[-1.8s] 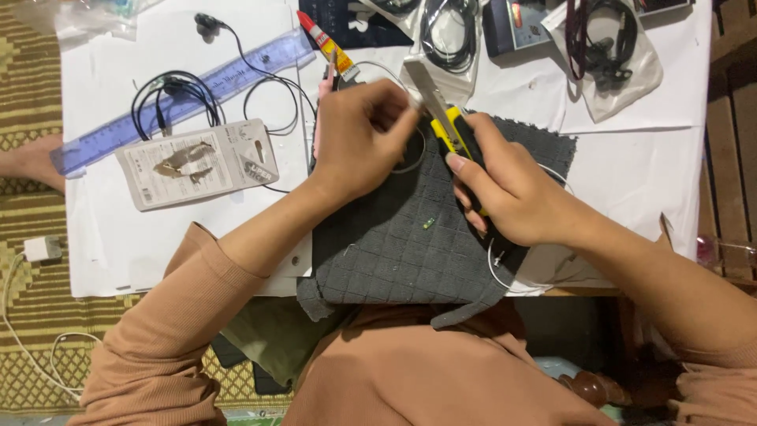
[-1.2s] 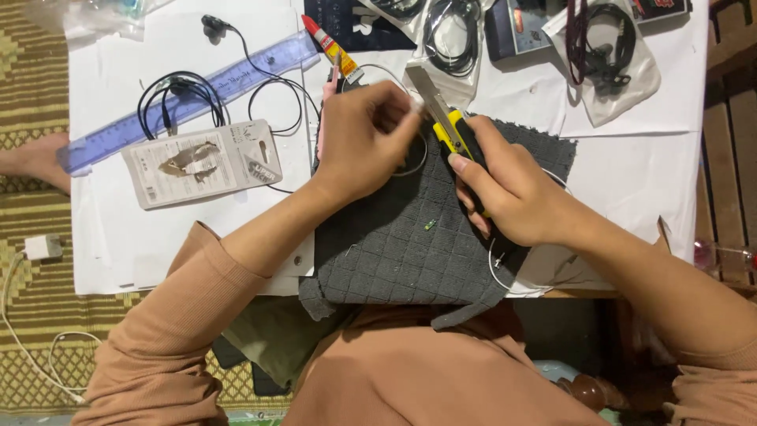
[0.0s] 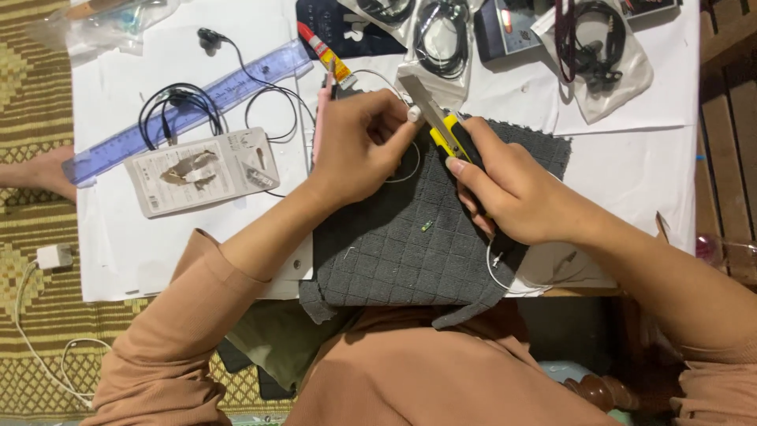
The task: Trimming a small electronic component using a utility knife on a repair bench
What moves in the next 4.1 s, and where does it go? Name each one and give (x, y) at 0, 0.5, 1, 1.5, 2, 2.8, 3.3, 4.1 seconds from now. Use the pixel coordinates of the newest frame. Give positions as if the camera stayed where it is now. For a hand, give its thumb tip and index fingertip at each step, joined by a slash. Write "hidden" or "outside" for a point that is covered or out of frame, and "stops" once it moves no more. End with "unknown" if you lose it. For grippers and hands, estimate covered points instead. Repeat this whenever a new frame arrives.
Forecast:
yellow and black utility knife: (457, 148) (460, 149) (461, 150) (468, 146) (483, 143) (485, 145) (481, 148) (477, 154)
white wired earbud: (414, 114) (412, 105) (415, 114) (410, 98) (405, 88) (404, 85) (407, 88) (405, 91)
left hand: (416, 123)/(408, 133) (417, 115)/(411, 120) (412, 124)/(409, 128) (420, 111)/(419, 101) (418, 102)/(423, 97) (414, 98)/(420, 104) (415, 101)/(421, 104) (414, 106)/(417, 114)
right hand: (457, 165)/(440, 143) (461, 164)/(445, 142) (464, 175)/(470, 141) (473, 164)/(463, 136) (487, 167)/(477, 147) (492, 168)/(486, 144) (488, 173)/(488, 155) (485, 181)/(488, 154)

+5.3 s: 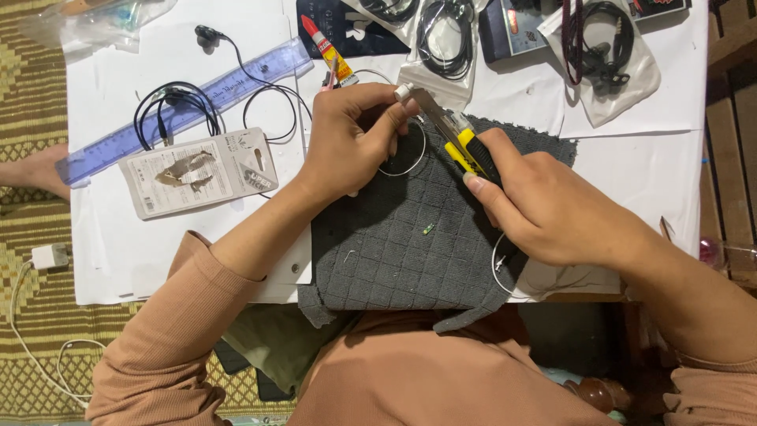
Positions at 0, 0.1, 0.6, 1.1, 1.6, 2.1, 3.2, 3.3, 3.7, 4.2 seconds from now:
white wired earbud: (403, 92) (403, 92) (422, 104) (400, 82) (404, 84) (402, 84) stops
left hand: (410, 108)/(417, 118) (410, 107)/(416, 121) (423, 121)/(432, 117) (411, 98)/(413, 104) (414, 101)/(416, 103) (416, 99)/(417, 104) (418, 100)/(418, 114) (420, 99)/(417, 114) (411, 98)/(416, 108) (412, 95)/(421, 98)
right hand: (477, 182)/(477, 165) (477, 182)/(474, 166) (476, 172)/(477, 154) (482, 178)/(479, 157) (483, 178)/(479, 151) (481, 178)/(474, 153) (479, 178)/(476, 147) (479, 179)/(474, 149) (478, 178)/(476, 146) (481, 174)/(470, 156)

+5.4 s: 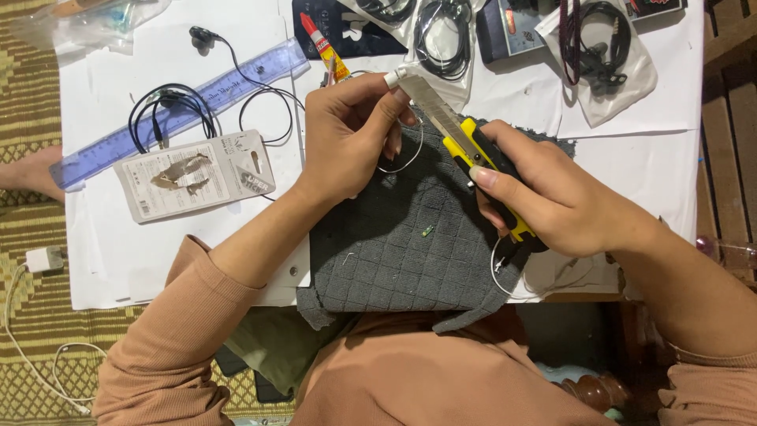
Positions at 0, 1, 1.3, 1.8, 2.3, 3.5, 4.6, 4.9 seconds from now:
white wired earbud: (393, 78) (395, 82) (394, 81) (395, 82) (398, 83) (402, 98) (412, 96) (407, 92)
left hand: (407, 96)/(416, 87) (409, 98)/(417, 110) (409, 98)/(417, 108) (410, 98)/(418, 107) (410, 100)/(416, 107) (403, 110)/(408, 125) (416, 116)/(426, 110) (409, 97)/(420, 117)

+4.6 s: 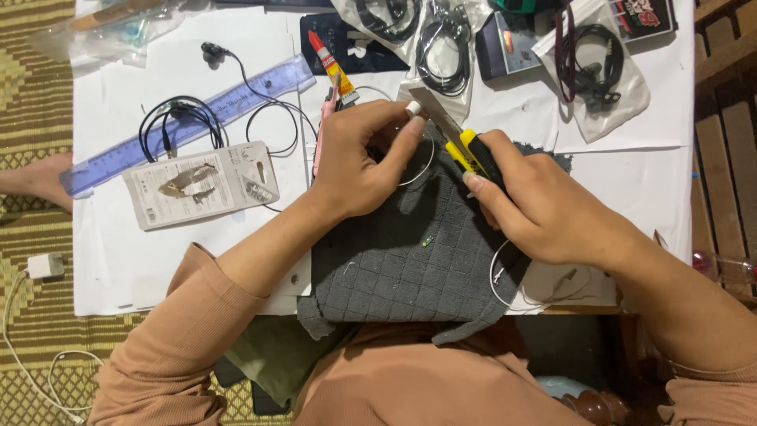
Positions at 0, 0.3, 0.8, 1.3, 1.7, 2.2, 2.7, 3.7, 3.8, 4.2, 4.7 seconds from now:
white wired earbud: (414, 108) (409, 103) (402, 91) (403, 93) (404, 93) (403, 95) (403, 94) (409, 101) (406, 100) (407, 98) (397, 87)
left hand: (418, 126)/(428, 121) (412, 109)/(422, 127) (392, 92)/(405, 130) (396, 94)/(416, 122) (396, 95)/(416, 123) (396, 95)/(416, 123) (400, 94)/(407, 126) (410, 105)/(420, 102) (413, 107)/(419, 101) (403, 113)/(419, 101) (403, 103)/(412, 105)

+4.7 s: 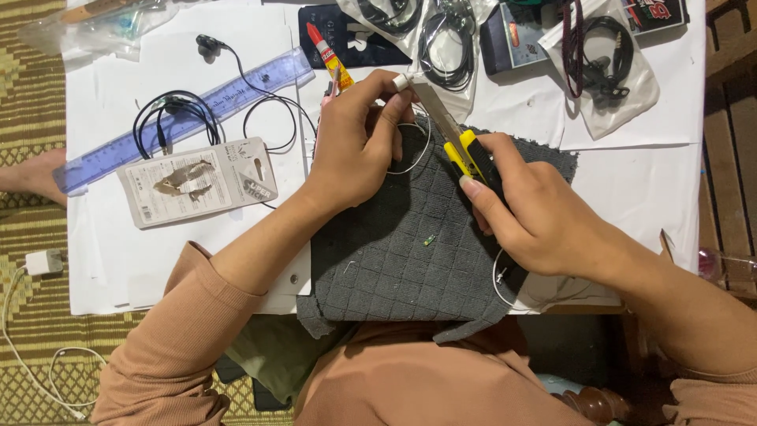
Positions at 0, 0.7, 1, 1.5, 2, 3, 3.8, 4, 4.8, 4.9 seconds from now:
yellow and black utility knife: (467, 159) (470, 157) (470, 158) (468, 159) (469, 160) (470, 161) (469, 162) (469, 162) (508, 111) (500, 124)
white wired earbud: (401, 82) (406, 84) (407, 86) (407, 83) (403, 87) (408, 92) (404, 89) (403, 88) (414, 88) (416, 88)
left hand: (407, 99)/(416, 101) (413, 104)/(418, 115) (416, 105)/(416, 115) (414, 105)/(414, 114) (411, 105)/(422, 112) (414, 108)/(425, 112) (412, 108)/(425, 103) (414, 108)/(424, 108) (424, 106)/(430, 111) (424, 106)/(429, 111)
right hand: (473, 185)/(468, 147) (474, 185)/(471, 147) (474, 185)/(471, 147) (473, 188)/(469, 147) (475, 188)/(467, 153) (475, 187)/(466, 157) (473, 188)/(464, 157) (472, 187)/(463, 155) (510, 125)/(514, 81) (512, 121)/(520, 84)

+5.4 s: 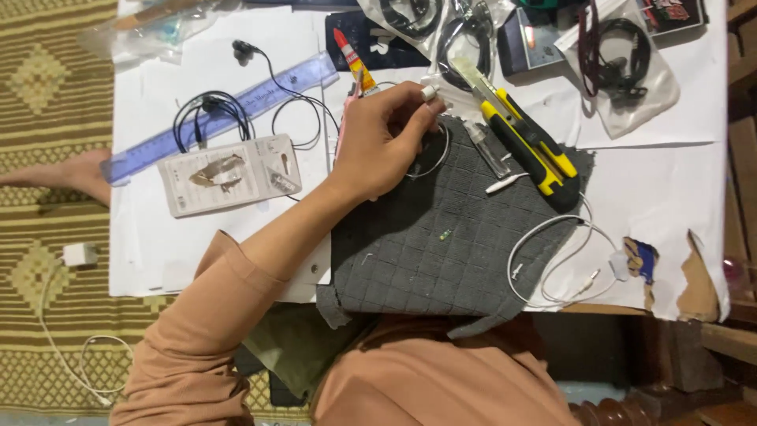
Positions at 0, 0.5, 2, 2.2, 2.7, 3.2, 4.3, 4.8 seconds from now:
yellow and black utility knife: (518, 134) (518, 134) (549, 90) (543, 95) (534, 118) (522, 137) (522, 162) (521, 161)
white wired earbud: (429, 92) (426, 87) (456, 90) (465, 85) (456, 72) (466, 81) (455, 78) (454, 77)
left hand: (434, 105)/(439, 111) (429, 101)/(437, 105) (463, 96)/(460, 113) (466, 101)/(475, 102) (460, 87)/(462, 99) (465, 84)/(477, 104) (451, 80)/(465, 114) (450, 78)/(464, 111)
right hand: (575, 97)/(587, 72) (568, 110)/(582, 86) (532, 106)/(554, 90) (512, 117)/(513, 103) (515, 99)/(505, 128) (498, 123)/(501, 157) (498, 138)/(507, 184) (498, 136)/(505, 185)

